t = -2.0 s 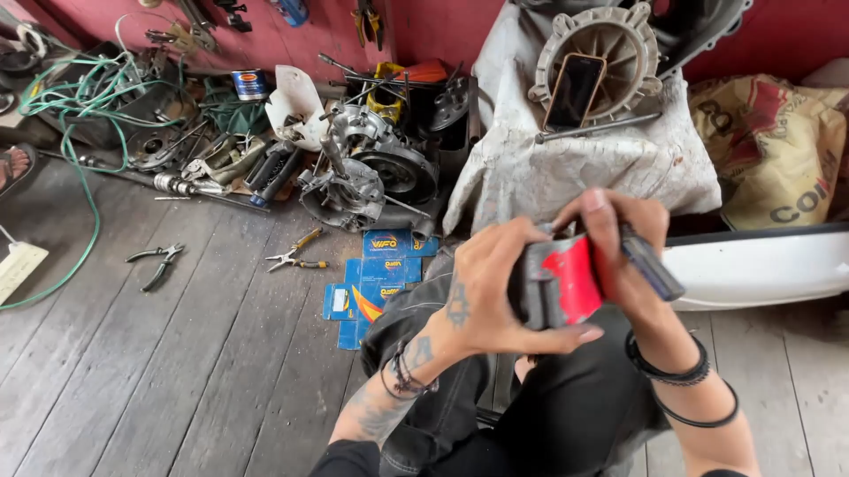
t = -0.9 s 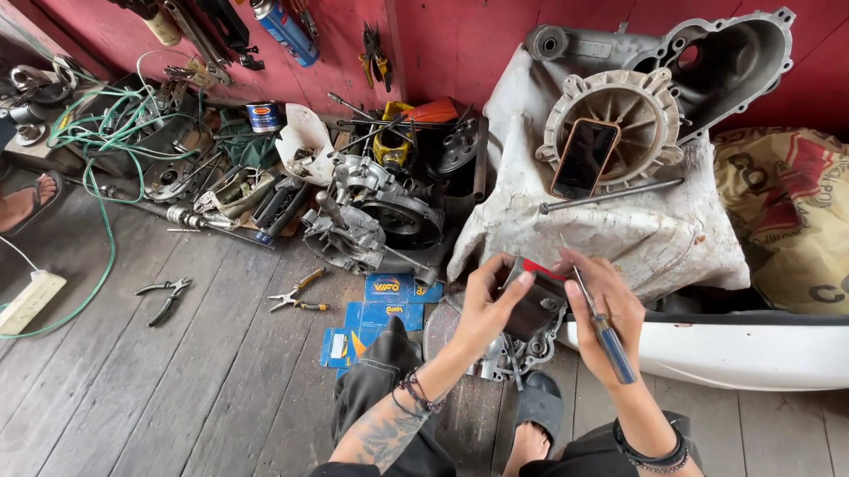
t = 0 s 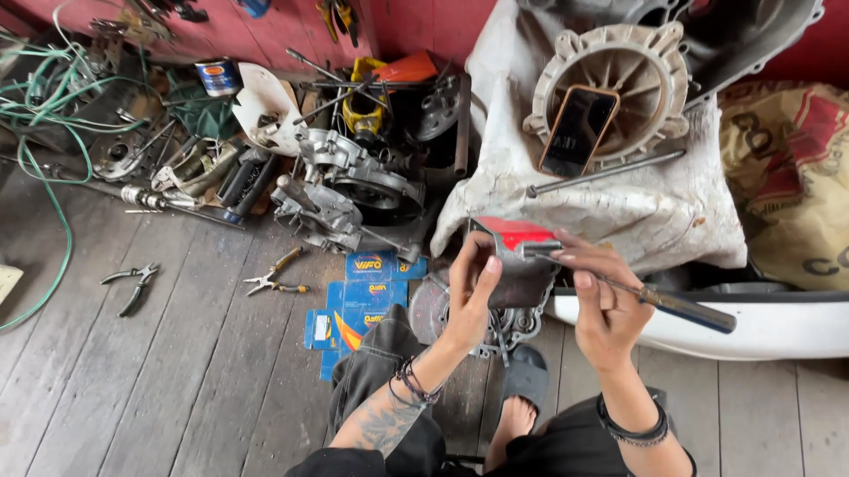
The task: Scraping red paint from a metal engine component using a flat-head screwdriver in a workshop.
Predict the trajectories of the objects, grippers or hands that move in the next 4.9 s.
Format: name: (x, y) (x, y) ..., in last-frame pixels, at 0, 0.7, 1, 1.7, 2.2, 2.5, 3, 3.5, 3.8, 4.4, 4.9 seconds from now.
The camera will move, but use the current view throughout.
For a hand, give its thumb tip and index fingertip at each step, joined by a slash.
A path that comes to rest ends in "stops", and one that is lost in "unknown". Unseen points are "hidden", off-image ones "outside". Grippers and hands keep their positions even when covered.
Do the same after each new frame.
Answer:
metal engine component with red paint: (516, 260) (508, 250) (511, 244) (507, 240) (508, 250) (508, 252) (511, 256) (512, 262) (511, 263) stops
blue-handled flat-head screwdriver: (647, 297) (601, 336) (590, 329) (579, 319) (593, 317) (601, 307) (597, 307) (593, 317) (596, 322) (603, 319) (612, 316)
left hand: (495, 256)/(503, 258) (513, 267)/(498, 272) (511, 260)/(498, 269) (511, 256)/(496, 270) (514, 263)/(498, 274) (511, 260)/(501, 271) (512, 258)/(501, 272) (515, 262)/(501, 277) (516, 266)/(501, 279) (528, 272)/(510, 284) (525, 270)/(510, 278)
right hand: (581, 265)/(559, 257) (540, 299)/(522, 283) (538, 286)/(522, 275) (532, 269)/(519, 264) (541, 279)/(522, 275) (546, 274)/(526, 269) (540, 272)/(524, 272) (541, 278)/(525, 276) (544, 283)/(529, 278) (554, 281)/(532, 276) (555, 285)/(536, 286)

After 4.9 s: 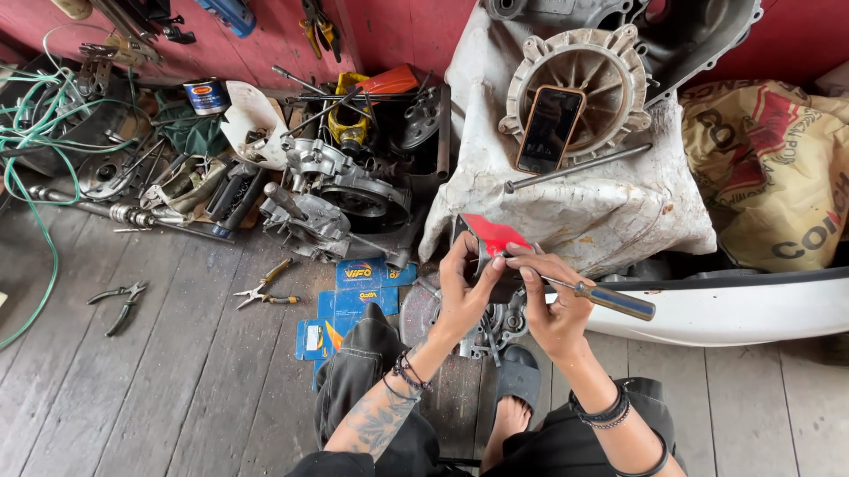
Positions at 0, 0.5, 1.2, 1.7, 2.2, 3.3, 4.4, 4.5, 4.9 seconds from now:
metal engine component with red paint: (492, 250) (488, 253) (478, 253) (461, 266) (457, 270) (453, 278) (464, 283) (462, 281) (460, 290)
blue-handled flat-head screwdriver: (581, 289) (580, 289) (588, 293) (573, 335) (550, 349) (554, 344) (558, 340) (549, 350) (541, 350)
left hand: (501, 254)/(488, 263) (505, 261)/(486, 267) (506, 284)/(477, 267) (501, 303)/(465, 291) (490, 296)/(455, 293) (486, 326)/(449, 293) (469, 293)/(467, 273) (466, 285)/(468, 277) (487, 341)/(464, 277)
right hand: (527, 263)/(510, 266) (525, 264)/(508, 267) (530, 268)/(508, 269) (506, 312)/(493, 300) (490, 308)/(483, 296) (496, 311)/(483, 302) (500, 303)/(487, 294) (490, 310)/(481, 300) (490, 306)/(481, 296)

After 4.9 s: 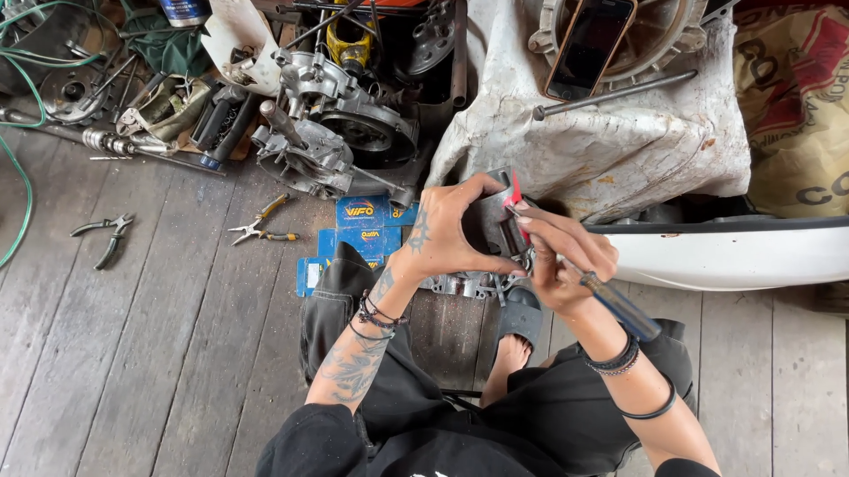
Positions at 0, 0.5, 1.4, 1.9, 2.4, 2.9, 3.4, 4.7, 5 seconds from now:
blue-handled flat-head screwdriver: (589, 280) (569, 276) (588, 253) (573, 261) (579, 262) (573, 264) (576, 261) (575, 270) (587, 268)
left hand: (526, 270)/(504, 200) (521, 252)/(500, 199) (523, 239)/(501, 194) (515, 241)/(494, 194) (524, 250)/(503, 198) (520, 247)/(500, 198) (520, 246)/(501, 200) (516, 253)/(501, 205) (518, 258)/(503, 207)
right hand: (535, 232)/(522, 222) (528, 223)/(514, 214) (536, 207)/(521, 198) (521, 213)/(511, 203) (531, 217)/(518, 208) (521, 214)/(512, 206) (525, 214)/(516, 207) (521, 226)/(510, 219) (529, 228)/(519, 223)

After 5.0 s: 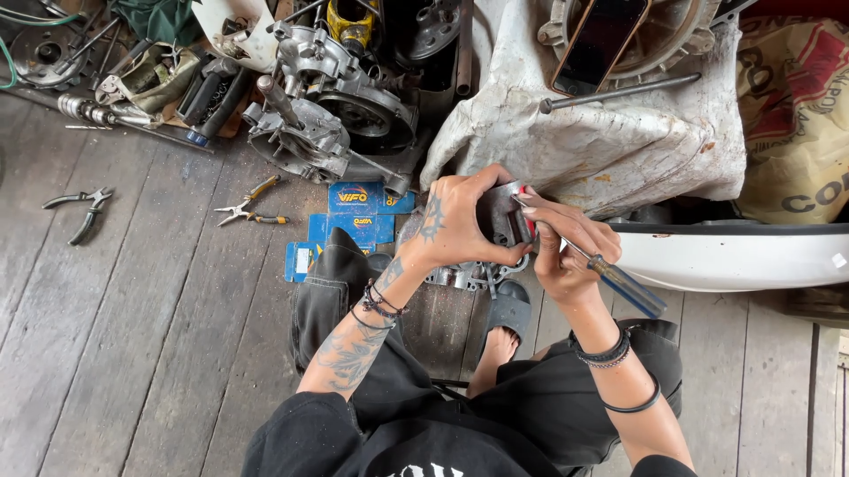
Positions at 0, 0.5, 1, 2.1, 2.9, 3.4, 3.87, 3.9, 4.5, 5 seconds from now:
metal engine component with red paint: (505, 215) (508, 215) (508, 215) (496, 239) (527, 233) (526, 239) (522, 241) stops
blue-handled flat-head screwdriver: (596, 262) (593, 263) (599, 257) (568, 185) (594, 185) stops
left hand: (525, 250)/(513, 197) (528, 249)/(514, 198) (527, 252)/(512, 199) (497, 166)/(507, 163) (523, 221)/(528, 195) (504, 217)/(520, 204) (508, 230)/(514, 214) (508, 231)/(514, 215) (510, 236)/(514, 221) (502, 231)/(512, 219)
right hand: (540, 220)/(529, 214) (542, 221)/(528, 211) (544, 212)/(532, 199) (541, 184)/(518, 202) (571, 183)/(547, 202) stops

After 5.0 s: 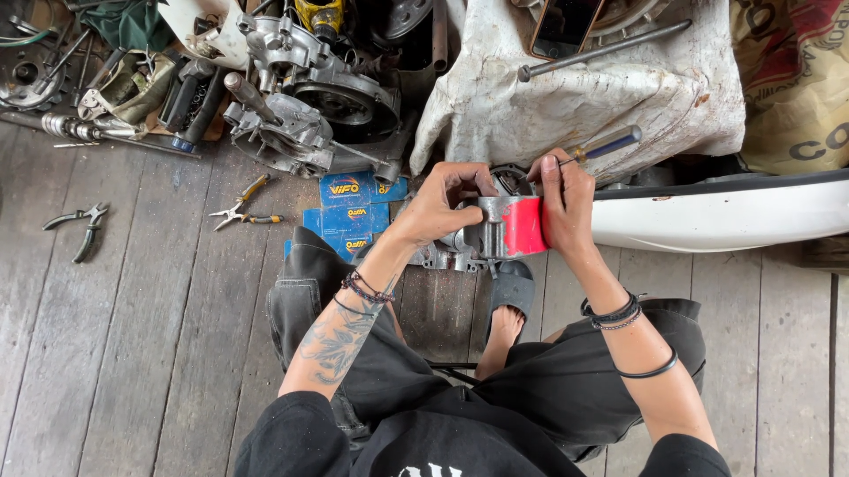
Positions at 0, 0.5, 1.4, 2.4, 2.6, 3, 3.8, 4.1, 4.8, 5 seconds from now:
metal engine component with red paint: (509, 225) (508, 223) (503, 199) (479, 164) (480, 165) (477, 171) (486, 179) stops
blue-handled flat-head screwdriver: (580, 156) (577, 155) (561, 248) (543, 273) (550, 272) (553, 272) (554, 262) (560, 265) (534, 266) (542, 264)
left hand: (484, 212)/(493, 199) (490, 217)/(495, 197) (480, 155)/(463, 203) (460, 144)/(456, 187) (466, 145)/(459, 187) stops
right hand: (550, 155)/(529, 180) (550, 154)/(529, 179) (527, 213)/(517, 184) (504, 229)/(507, 225) (505, 228)/(509, 227) (511, 229)/(514, 232) (508, 218)/(516, 223) (512, 225)/(516, 228) (495, 216)/(502, 222) (502, 217)/(507, 224)

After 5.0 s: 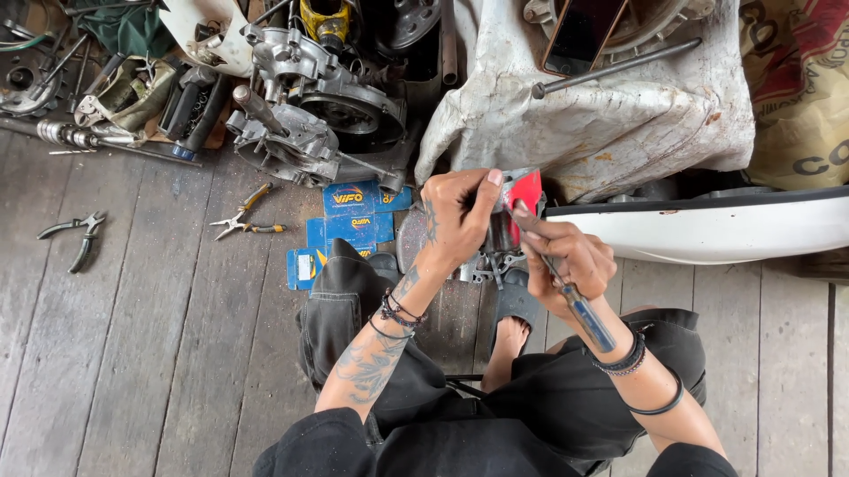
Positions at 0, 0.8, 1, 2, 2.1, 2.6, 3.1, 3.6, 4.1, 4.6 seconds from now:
blue-handled flat-head screwdriver: (566, 289) (571, 285) (576, 289) (574, 292) (570, 289) (578, 288) (586, 285) (568, 288) (602, 279) (559, 292)
right hand: (526, 241)/(529, 247) (527, 237)/(532, 245) (526, 242)/(529, 247) (523, 244)/(529, 247) (524, 244)/(527, 249) (529, 243)/(535, 248) (536, 246)/(541, 251) (522, 239)/(531, 247) (546, 236)/(548, 240) (524, 237)/(529, 246)

